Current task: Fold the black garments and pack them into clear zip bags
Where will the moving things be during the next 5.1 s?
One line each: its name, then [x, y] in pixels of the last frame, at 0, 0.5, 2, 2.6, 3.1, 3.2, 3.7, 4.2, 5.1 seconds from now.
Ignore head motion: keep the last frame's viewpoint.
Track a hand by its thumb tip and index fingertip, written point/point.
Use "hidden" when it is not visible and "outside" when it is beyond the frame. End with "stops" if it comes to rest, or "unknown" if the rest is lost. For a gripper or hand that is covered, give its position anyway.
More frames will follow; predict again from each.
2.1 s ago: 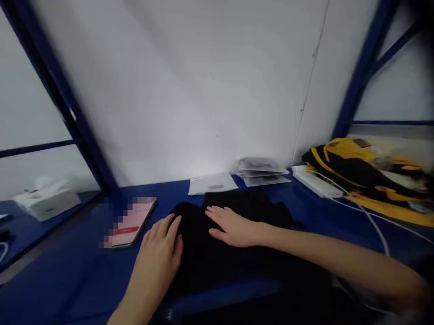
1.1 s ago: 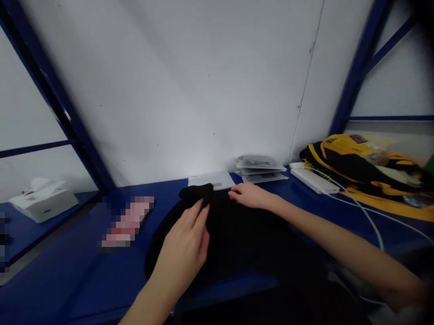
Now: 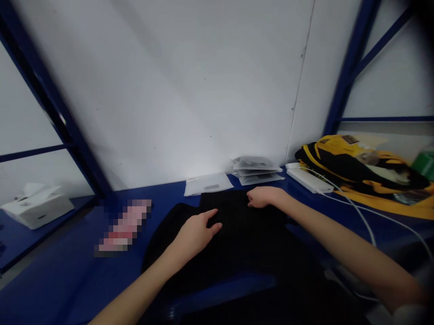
black garment: [234, 209] [215, 206] [226, 214] [223, 203] [235, 166] [236, 165] [233, 167] [232, 168] [216, 209]
clear frosted zip bag: [208, 184] [208, 184] [208, 184] [209, 182] [212, 182] [213, 182] [215, 193] [213, 189] [212, 188]
left hand: [219, 223]/[217, 211] [181, 197]/[181, 184] [220, 223]/[219, 226] [195, 192]/[195, 188] [195, 179]/[194, 181] [197, 178]/[196, 180] [197, 207]/[205, 206] [202, 201]/[204, 199] [200, 204]/[204, 194]
right hand: [250, 206]/[251, 204] [248, 200]/[246, 200] [231, 227]/[218, 211] [228, 204]/[221, 203] [243, 172]/[234, 160] [246, 171]/[237, 155] [243, 173]/[234, 158] [243, 173]/[234, 158] [231, 214]/[212, 207]

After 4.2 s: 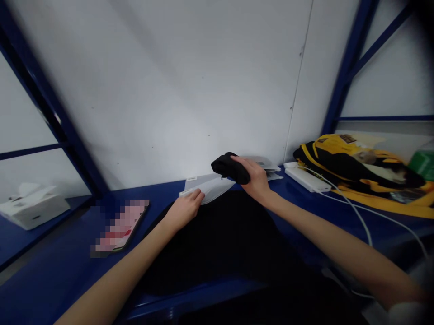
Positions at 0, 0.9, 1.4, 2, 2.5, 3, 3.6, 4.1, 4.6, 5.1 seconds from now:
black garment: [230, 168] [213, 209] [205, 202] [204, 196] [206, 194] [211, 194] [213, 195] hidden hidden hidden
left hand: [200, 201]/[202, 199] [198, 204]/[202, 194] [194, 202]/[193, 209] [197, 196]/[193, 203] [200, 199]/[197, 203] [202, 204]/[198, 202] [200, 203]/[198, 204] [202, 203]/[199, 205] [197, 198]/[194, 198] [197, 202]/[201, 203]
right hand: [241, 173]/[231, 158] [228, 213]/[210, 207] [215, 201]/[210, 199] [204, 202]/[203, 191] [205, 193]/[201, 186] [207, 201]/[205, 187] [217, 201]/[214, 196] [209, 201]/[210, 199] [218, 194]/[216, 192] [212, 201]/[213, 200]

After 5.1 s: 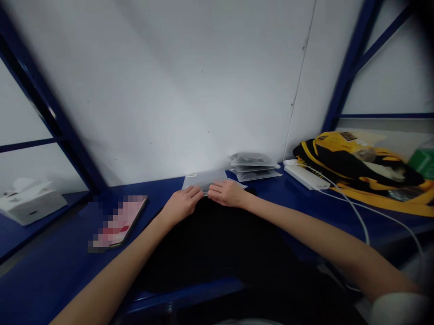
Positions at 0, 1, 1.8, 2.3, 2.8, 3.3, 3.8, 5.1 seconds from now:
clear frosted zip bag: [206, 187] [208, 187] [250, 154] stops
left hand: [196, 199]/[200, 200] [196, 199]/[200, 196] [207, 218]/[205, 198] [202, 202]/[201, 194] [196, 201]/[195, 201] [192, 195]/[191, 191] [193, 196]/[189, 193] [203, 236]/[202, 236]
right hand: [210, 197]/[212, 196] [222, 192]/[212, 186] [263, 162]/[255, 152] [249, 165]/[245, 164] [245, 193]/[244, 188] [244, 184]/[241, 179] [248, 186]/[244, 182] [261, 229]/[258, 221]

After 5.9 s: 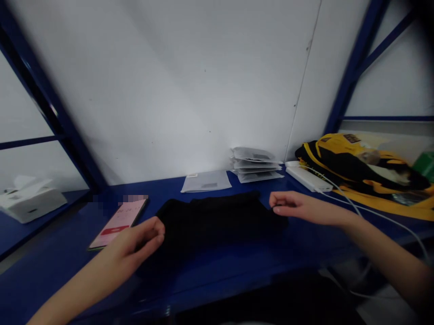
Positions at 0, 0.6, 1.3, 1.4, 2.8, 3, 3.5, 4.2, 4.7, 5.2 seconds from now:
black garment: [217, 221] [216, 214] [216, 211] [216, 211] [210, 221] [207, 224] [208, 222] [234, 220] stops
left hand: [165, 239]/[160, 246] [177, 212]/[174, 216] [175, 214]/[177, 218] [174, 214]/[177, 217] [168, 229]/[162, 217] [145, 245]/[133, 235] [142, 224]/[137, 214] [222, 229]/[229, 217] [199, 237]/[210, 239] [194, 225]/[189, 215]
right hand: [274, 212]/[278, 214] [259, 199]/[258, 201] [259, 196]/[256, 190] [256, 194]/[246, 187] [206, 233]/[196, 217] [207, 238]/[197, 218] [218, 206]/[209, 205] [238, 203]/[239, 201] [245, 210]/[243, 199] [250, 200]/[256, 200]

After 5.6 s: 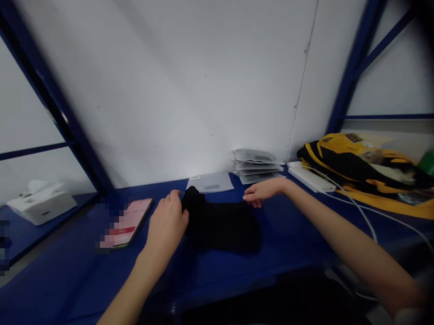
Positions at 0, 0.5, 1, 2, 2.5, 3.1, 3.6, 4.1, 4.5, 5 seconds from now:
black garment: [221, 223] [225, 220] [214, 216] [211, 207] [209, 207] [225, 182] [222, 179] [208, 202] [212, 206] [206, 198]
clear frosted zip bag: [211, 182] [211, 182] [211, 182] [211, 182] [211, 182] [205, 183] [212, 195] [217, 183] [212, 184] [213, 183]
left hand: [182, 207]/[181, 195] [249, 263]/[251, 246] [200, 234]/[207, 226] [199, 222]/[205, 213] [198, 217]/[202, 209] [202, 195]/[204, 189] [207, 203]/[207, 206] [208, 204]/[210, 198] [200, 208]/[208, 185] [191, 200]/[195, 201]
right hand: [243, 202]/[251, 207] [252, 202]/[252, 204] [222, 224]/[215, 215] [217, 216]/[217, 209] [220, 218]/[217, 210] [232, 187]/[231, 178] [229, 185]/[228, 176] [220, 205]/[211, 206] [223, 219]/[215, 206] [213, 205]/[210, 196]

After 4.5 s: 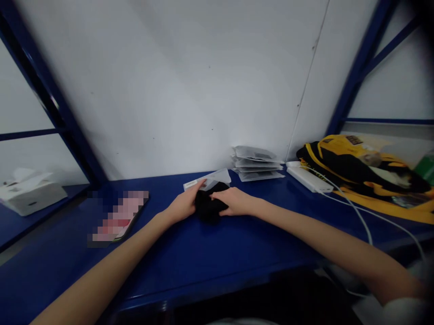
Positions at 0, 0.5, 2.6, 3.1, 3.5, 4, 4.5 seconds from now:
black garment: [210, 202] [204, 193] [202, 187] [205, 188] [205, 189] [209, 186] [210, 185]
left hand: [197, 204]/[206, 181] [189, 195]/[192, 197] [188, 191]/[191, 188] [193, 194]/[194, 193] [193, 194]/[194, 193] [193, 194]/[195, 193] [188, 192]/[192, 191]
right hand: [220, 215]/[212, 202] [211, 201]/[208, 192] [208, 187]/[205, 176] [215, 187]/[206, 180] [213, 192]/[211, 186] [212, 192]/[220, 184] [219, 191]/[222, 186]

